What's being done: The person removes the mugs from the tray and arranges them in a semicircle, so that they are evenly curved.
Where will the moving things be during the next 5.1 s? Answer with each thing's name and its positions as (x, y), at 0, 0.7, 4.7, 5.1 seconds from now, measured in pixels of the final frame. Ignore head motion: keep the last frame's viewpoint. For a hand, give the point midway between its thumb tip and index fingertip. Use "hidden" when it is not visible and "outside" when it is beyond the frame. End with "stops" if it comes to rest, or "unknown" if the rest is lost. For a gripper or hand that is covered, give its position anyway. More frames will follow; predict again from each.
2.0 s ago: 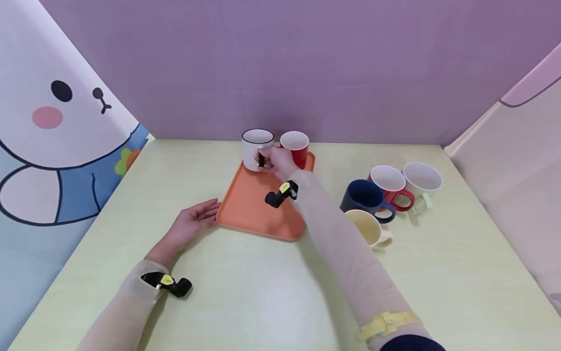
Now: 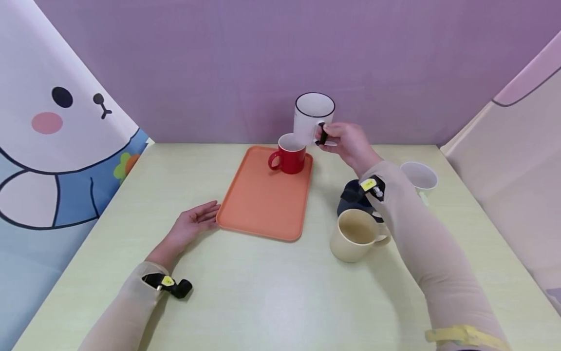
white mug with black rim and handle: (314, 119) (354, 123) (441, 202) (444, 204)
right hand: (320, 127) (364, 134) (451, 222) (452, 222)

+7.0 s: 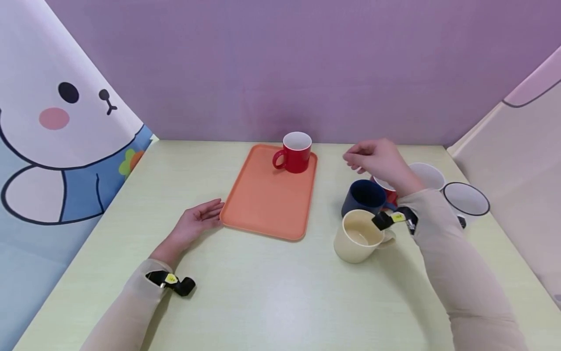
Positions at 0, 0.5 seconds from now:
right hand: (343, 157) (304, 157)

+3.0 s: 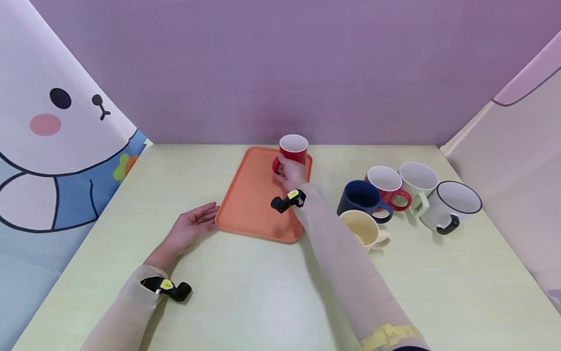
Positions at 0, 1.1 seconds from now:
red mug with white interior: (293, 153) (301, 133)
right hand: (280, 154) (290, 135)

